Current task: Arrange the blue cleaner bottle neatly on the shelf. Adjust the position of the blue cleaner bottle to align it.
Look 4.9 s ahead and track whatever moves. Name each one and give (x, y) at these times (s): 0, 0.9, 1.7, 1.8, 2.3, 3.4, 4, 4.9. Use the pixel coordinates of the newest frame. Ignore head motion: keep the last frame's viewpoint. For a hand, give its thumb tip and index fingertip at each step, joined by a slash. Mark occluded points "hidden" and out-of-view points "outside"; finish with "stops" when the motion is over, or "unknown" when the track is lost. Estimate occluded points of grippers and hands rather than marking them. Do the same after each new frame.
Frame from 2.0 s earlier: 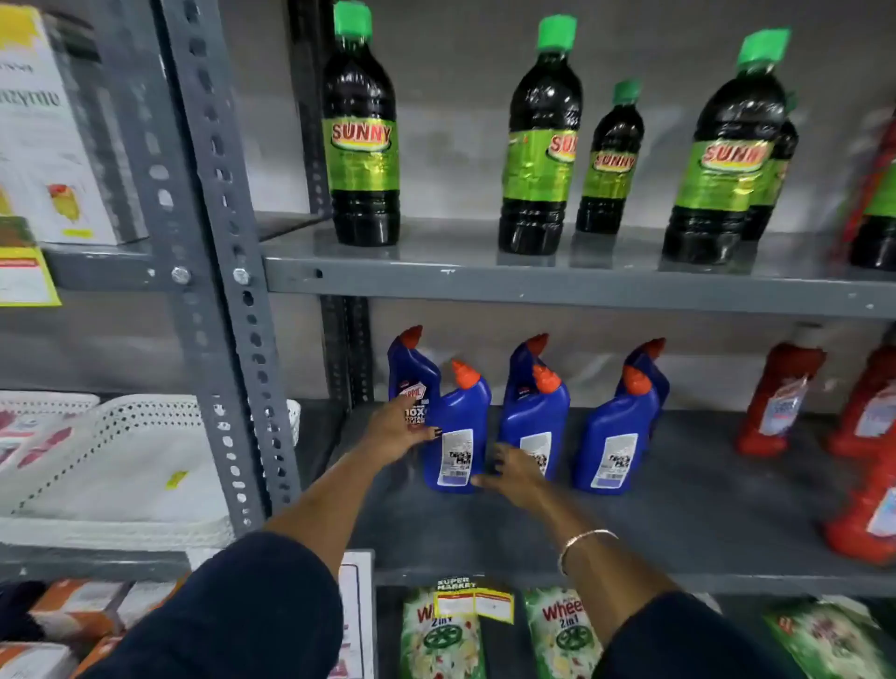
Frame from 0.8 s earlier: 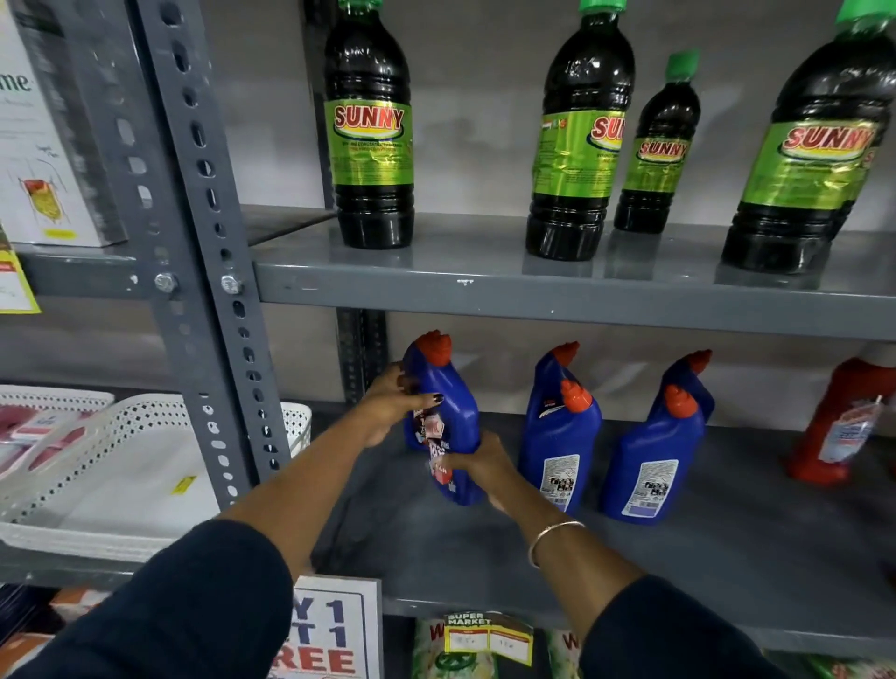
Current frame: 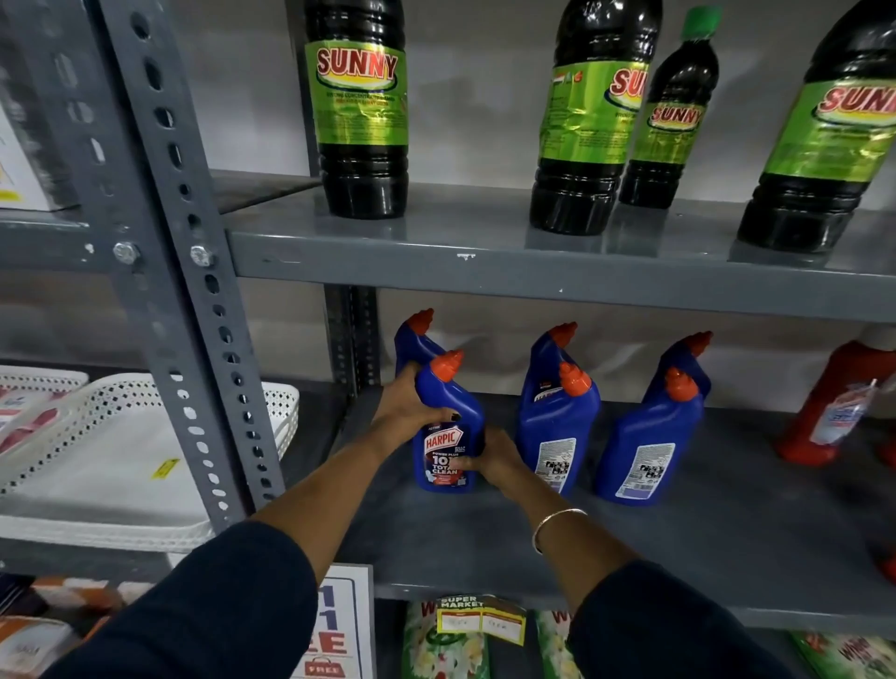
blue Harpic cleaner bottle: (556, 434) (548, 439) (567, 394) (567, 400) (552, 435) (547, 427) stops
blue Harpic cleaner bottle: (648, 442) (648, 442) (648, 442) (648, 442) (648, 442) (646, 446) (659, 392) (672, 439)
left hand: (455, 418)/(437, 378) (566, 440)/(558, 402) (599, 367)/(570, 358) (589, 379)/(567, 359) (552, 429)/(539, 395) (653, 443)/(636, 410) (674, 378)/(649, 386) (677, 449)/(659, 417)
right hand: (449, 468)/(458, 435) (552, 483)/(565, 450) (544, 436)/(561, 407) (552, 443)/(561, 413) (556, 475)/(564, 444) (653, 474)/(651, 451) (633, 458)/(645, 408) (679, 487)/(663, 435)

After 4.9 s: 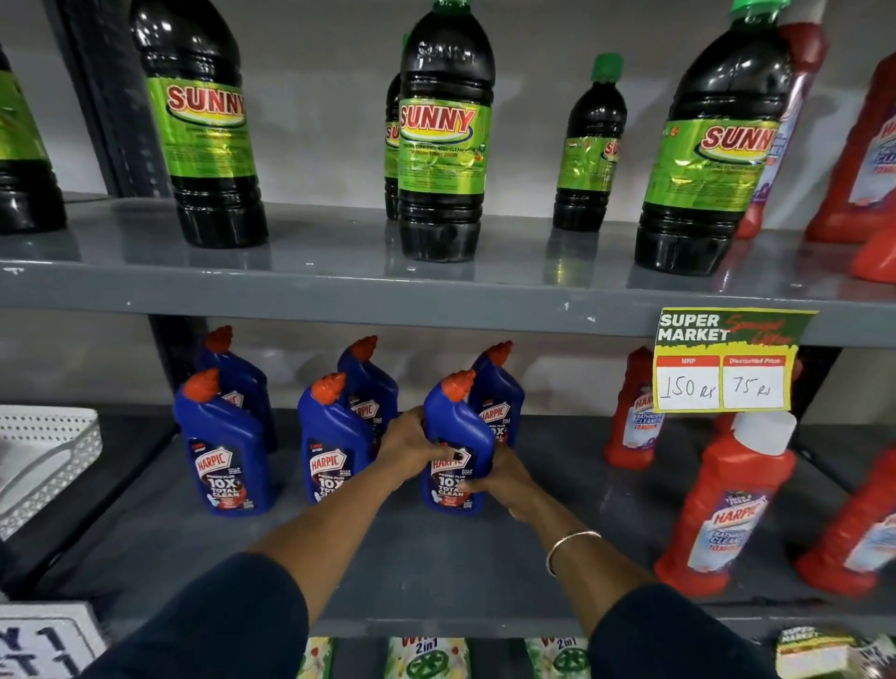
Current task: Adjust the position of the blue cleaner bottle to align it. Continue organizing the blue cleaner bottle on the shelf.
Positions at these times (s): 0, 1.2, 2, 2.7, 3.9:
blue Harpic cleaner bottle: (335, 445) (335, 445) (335, 445) (341, 477) (347, 509)
blue Harpic cleaner bottle: (456, 448) (459, 474) (466, 488) stops
left hand: (453, 459)/(445, 427) (453, 476)/(447, 439) (349, 480)/(330, 507) (331, 479)/(313, 480) (191, 473)/(161, 464)
right hand: (459, 496)/(462, 445) (458, 522)/(462, 483) (398, 575)/(424, 582) (339, 505)/(367, 472) (245, 630)/(257, 636)

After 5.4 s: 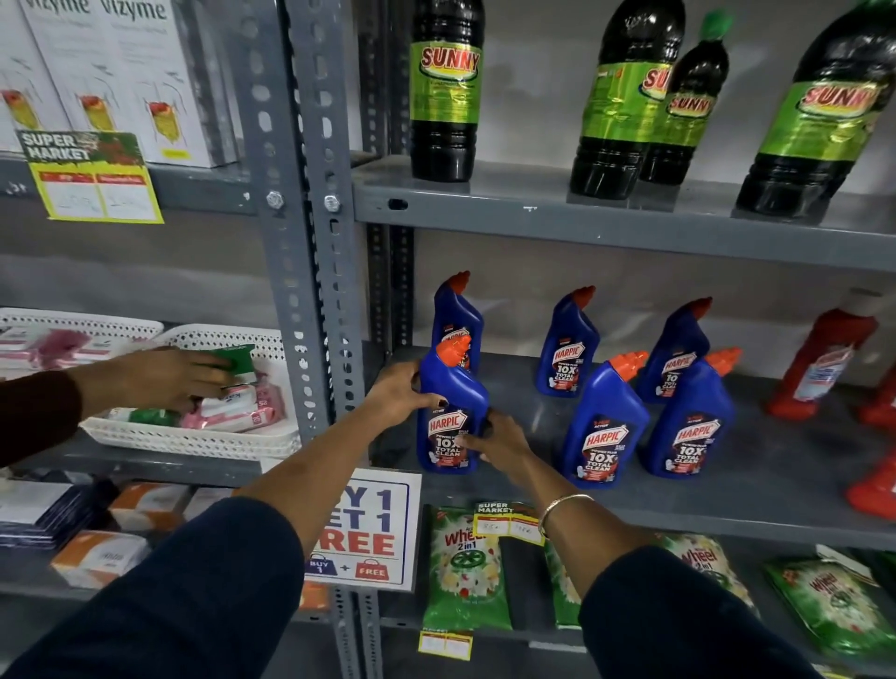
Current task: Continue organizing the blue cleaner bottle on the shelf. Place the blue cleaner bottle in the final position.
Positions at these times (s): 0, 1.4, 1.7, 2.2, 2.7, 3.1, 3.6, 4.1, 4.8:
blue Harpic cleaner bottle: (690, 420) (690, 420) (690, 420) (690, 420) (690, 420) (690, 420) (690, 420) (690, 420) (715, 427)
left hand: (441, 404)/(439, 379) (444, 409)/(430, 370) (478, 408)/(440, 357) (576, 478)/(558, 452) (573, 475)/(555, 457) (572, 471)/(556, 453) (572, 471)/(554, 451) (628, 503)/(613, 461) (701, 463)/(681, 453)
right hand: (454, 442)/(466, 424) (452, 451)/(467, 428) (523, 480)/(528, 475) (606, 489)/(615, 475) (599, 482)/(608, 461) (599, 481)/(607, 461) (598, 483)/(607, 461) (693, 485)/(710, 478) (720, 478)/(718, 461)

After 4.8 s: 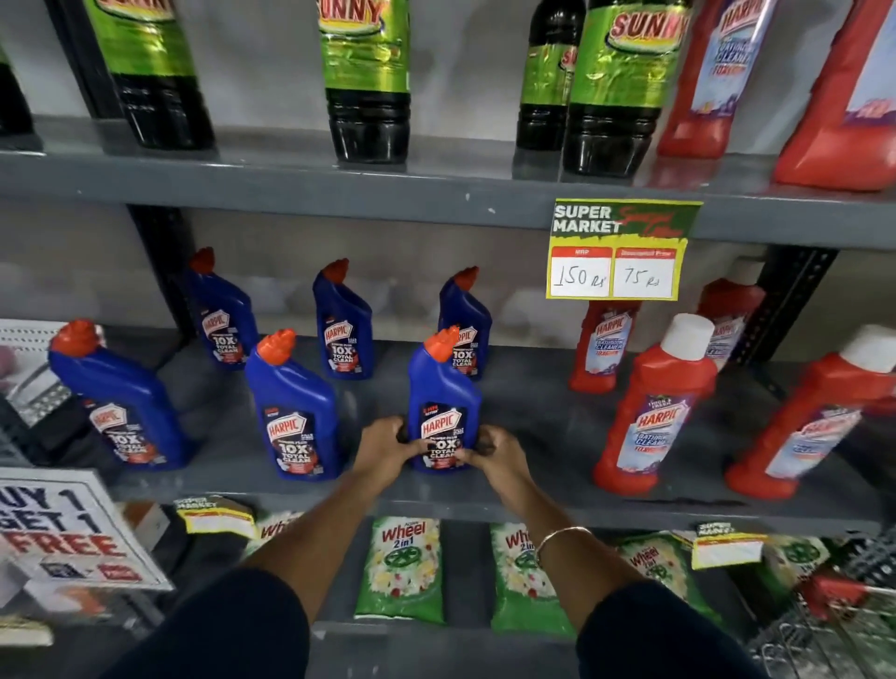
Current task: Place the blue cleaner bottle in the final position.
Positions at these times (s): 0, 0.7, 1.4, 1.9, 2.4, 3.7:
blue Harpic cleaner bottle: (444, 406) (458, 416) stops
left hand: (426, 445)/(416, 435) (437, 456)/(428, 441) (436, 457)/(427, 436) (438, 458)/(427, 434) (332, 498)/(326, 484) (105, 435)/(112, 413)
right hand: (455, 459)/(466, 441) (467, 469)/(479, 452) (465, 470)/(479, 454) (467, 472)/(480, 457) (461, 484)/(484, 491) (145, 460)/(176, 444)

